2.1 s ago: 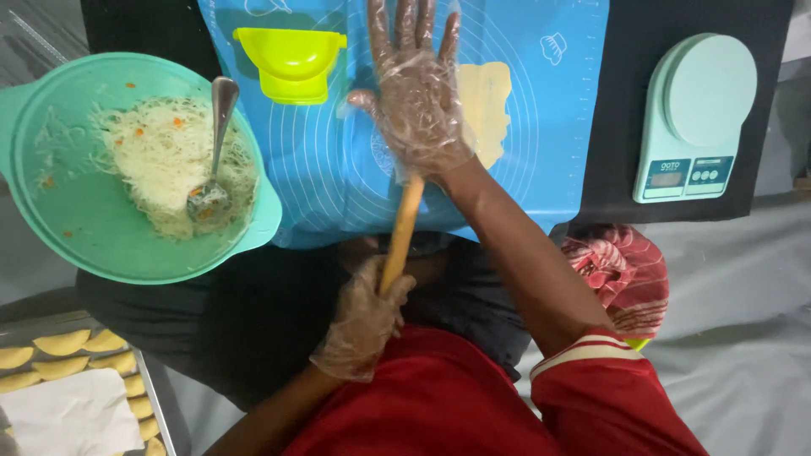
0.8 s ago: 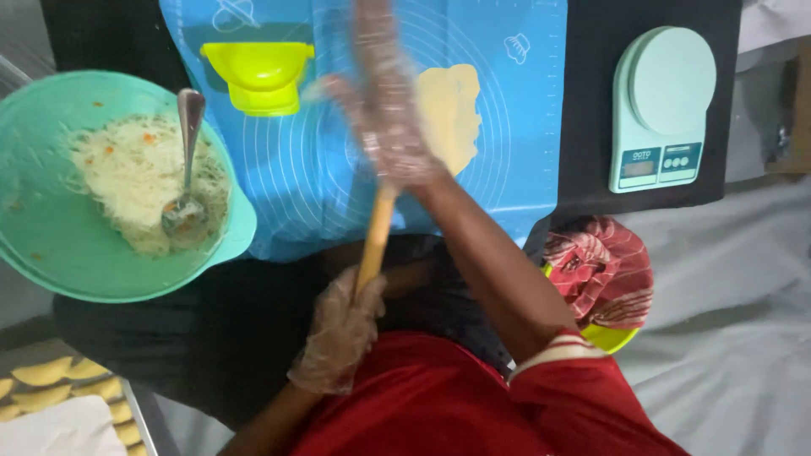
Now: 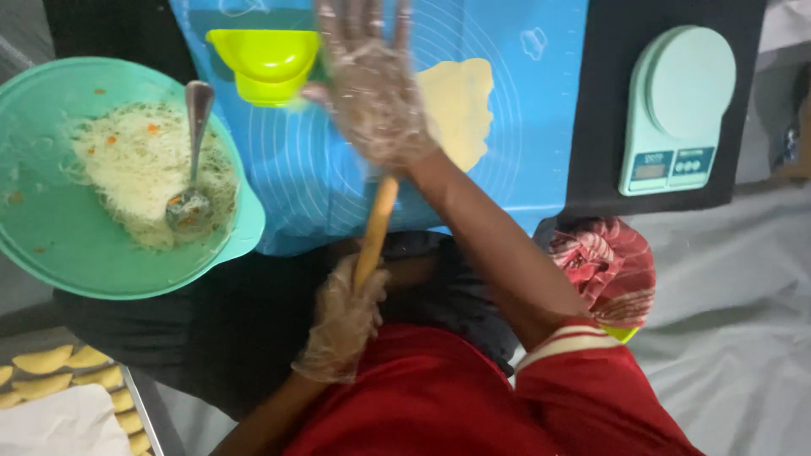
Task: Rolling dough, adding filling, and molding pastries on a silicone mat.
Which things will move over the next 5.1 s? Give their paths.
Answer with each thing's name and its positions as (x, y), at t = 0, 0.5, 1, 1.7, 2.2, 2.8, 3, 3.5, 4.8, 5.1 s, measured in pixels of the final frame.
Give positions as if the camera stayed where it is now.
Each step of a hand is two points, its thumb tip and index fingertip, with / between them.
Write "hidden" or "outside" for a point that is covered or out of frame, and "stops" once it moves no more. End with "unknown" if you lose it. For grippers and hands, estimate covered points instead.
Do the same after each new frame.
wooden rolling pin: (385, 198) (416, 191) (366, 200) (518, 191) (514, 153) (528, 182) (521, 189) (516, 205) (441, 197) (441, 193)
left hand: (382, 275)/(381, 260) (403, 271)/(409, 287) (361, 282)/(364, 304) (434, 273)/(425, 255) (426, 141)/(460, 115) (421, 163)/(457, 166) (420, 177)/(445, 160) (413, 218)/(442, 197) (402, 275)/(394, 237) (400, 266)/(384, 236)
right hand: (298, 91)/outside (382, 88)/outside (424, 50)/outside (520, 210)/(524, 179) (512, 141)/(511, 127) (508, 171)/(509, 160) (525, 186)/(511, 165) (514, 211)/(507, 189) (426, 102)/(426, 64) (376, 118)/(386, 60)

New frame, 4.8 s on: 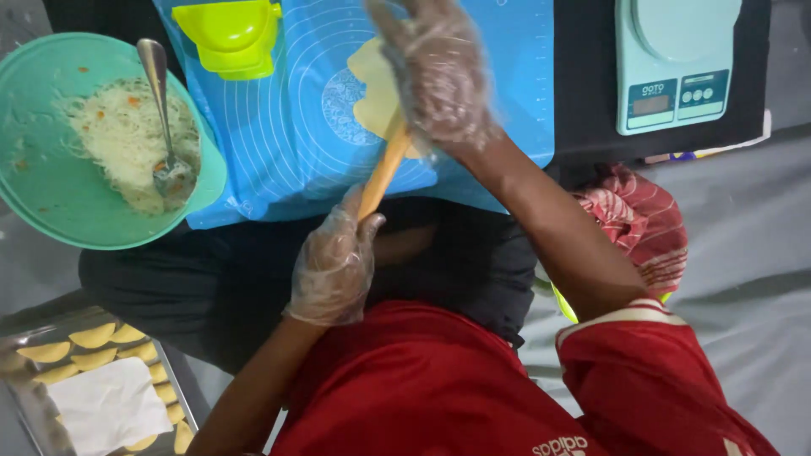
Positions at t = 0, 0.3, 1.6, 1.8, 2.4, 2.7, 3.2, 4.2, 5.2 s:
wooden rolling pin: (403, 133) (409, 133) (427, 158) (435, 172) (406, 154) (424, 173) (479, 173) (522, 62) (522, 62)
lime green pastry mold: (231, 37) (231, 37) (231, 37) (231, 37) (231, 37) (231, 37) (231, 37) (231, 37) (351, 33)
left hand: (378, 221)/(368, 185) (377, 214)/(362, 187) (393, 234)/(398, 218) (396, 244)/(401, 226) (376, 225)/(378, 209) (397, 253)/(398, 238) (455, 263)/(440, 240) (285, 105)/(269, 62) (320, 29)/(295, 17)
right hand: (388, 41)/outside (345, 68)/(346, 5) (389, 96)/(408, 20) (417, 107)/(455, 22) (376, 94)/(390, 18) (428, 106)/(450, 47) (445, 186)/(468, 159) (349, 37)/outside (419, 15)/(408, 4)

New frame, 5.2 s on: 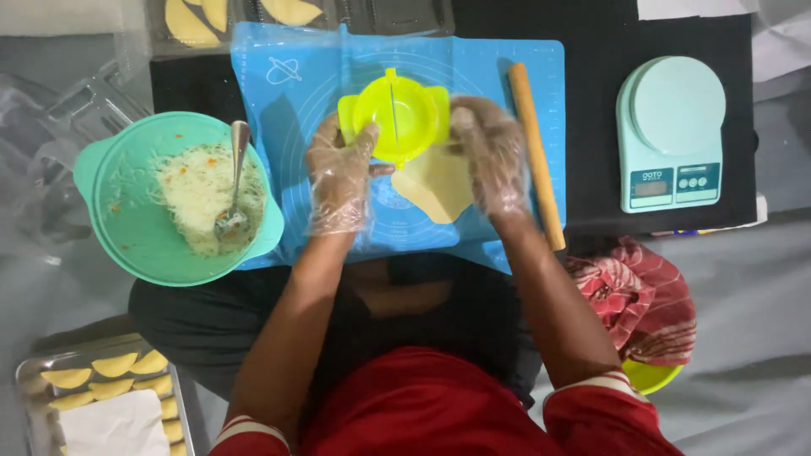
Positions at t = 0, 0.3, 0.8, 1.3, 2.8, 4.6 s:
wooden rolling pin: (537, 157) (541, 151) (555, 131) stops
lime green pastry mold: (394, 119) (385, 126) (401, 172) (403, 202) (368, 243) (359, 205)
left hand: (375, 121)/(354, 109) (366, 124)/(353, 118) (374, 183)/(362, 163) (382, 223)/(358, 203) (345, 259)/(333, 232) (389, 133)/(380, 117)
right hand: (455, 115)/(446, 106) (534, 145)/(548, 113) (442, 177)/(457, 147) (463, 195)/(465, 190) (587, 246)/(603, 233) (459, 106)/(458, 108)

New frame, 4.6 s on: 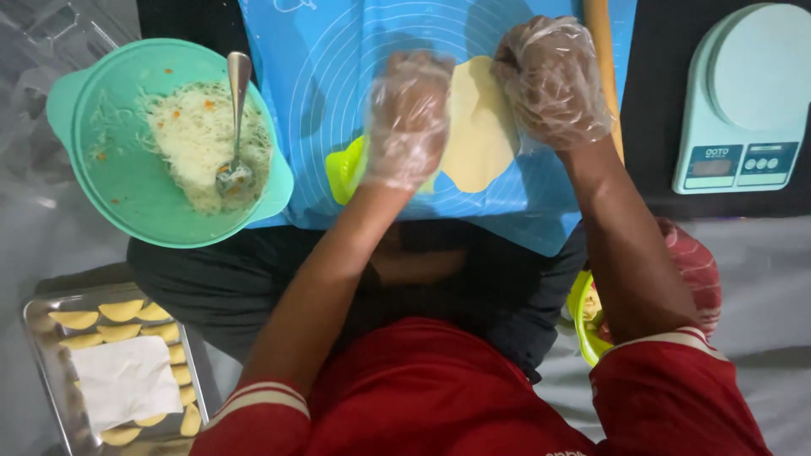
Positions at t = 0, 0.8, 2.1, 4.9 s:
piece of pale dough: (469, 124) (471, 128) (476, 238) (377, 180)
left hand: (419, 90)/(411, 69) (459, 77)/(459, 63) (440, 194)/(466, 203) (344, 129)/(354, 124)
right hand: (502, 59)/(500, 61) (502, 72)/(503, 67) (515, 233)/(506, 236) (385, 166)/(390, 160)

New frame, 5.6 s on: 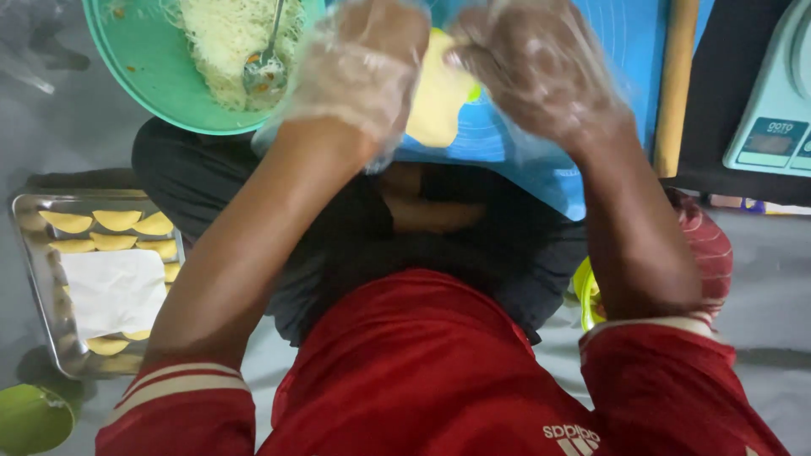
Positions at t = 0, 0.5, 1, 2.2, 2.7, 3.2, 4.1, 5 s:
piece of pale dough: (437, 86) (427, 88) (427, 86) (427, 73) (457, 94) (436, 60) (583, 42) hidden
left hand: (370, 47)/(404, 21) (401, 38)/(398, 40) (375, 35)/(376, 36) (312, 77)/(321, 75) (392, 6)/outside (391, 20)/(396, 27) (499, 69)/(529, 40) (457, 48)/(470, 3)

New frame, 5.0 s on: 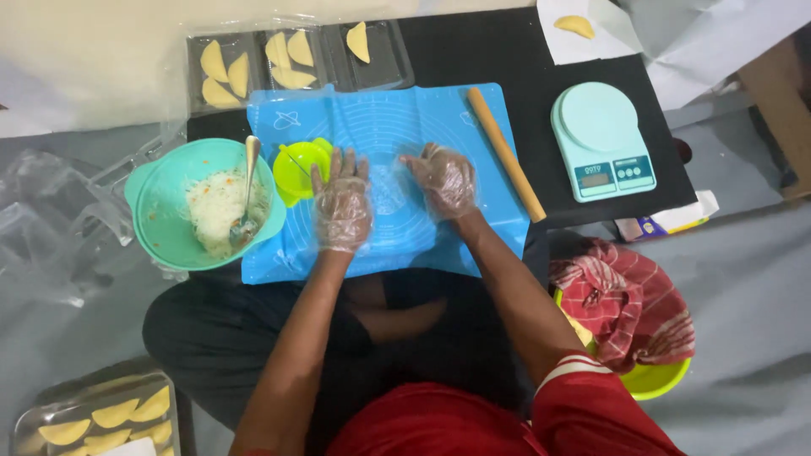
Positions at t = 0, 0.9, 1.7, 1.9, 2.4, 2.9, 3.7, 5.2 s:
wooden rolling pin: (506, 153) (506, 153) (506, 153) (506, 153) (506, 153) (430, 184) (539, 132) (539, 132)
left hand: (366, 188)/(365, 162) (366, 187)/(367, 162) (375, 184)/(381, 154) (375, 186)/(382, 159) (412, 196)/(406, 154) (417, 191)/(409, 148) (423, 144)/(417, 139) (395, 122)/(394, 114)
right hand: (408, 157)/(426, 166) (478, 118)/(475, 116) (491, 93)/(491, 89) (486, 81)/(485, 87) (502, 63)/(504, 70) (416, 197)/(434, 156) (445, 129)/(440, 143) (385, 117)/(382, 102)

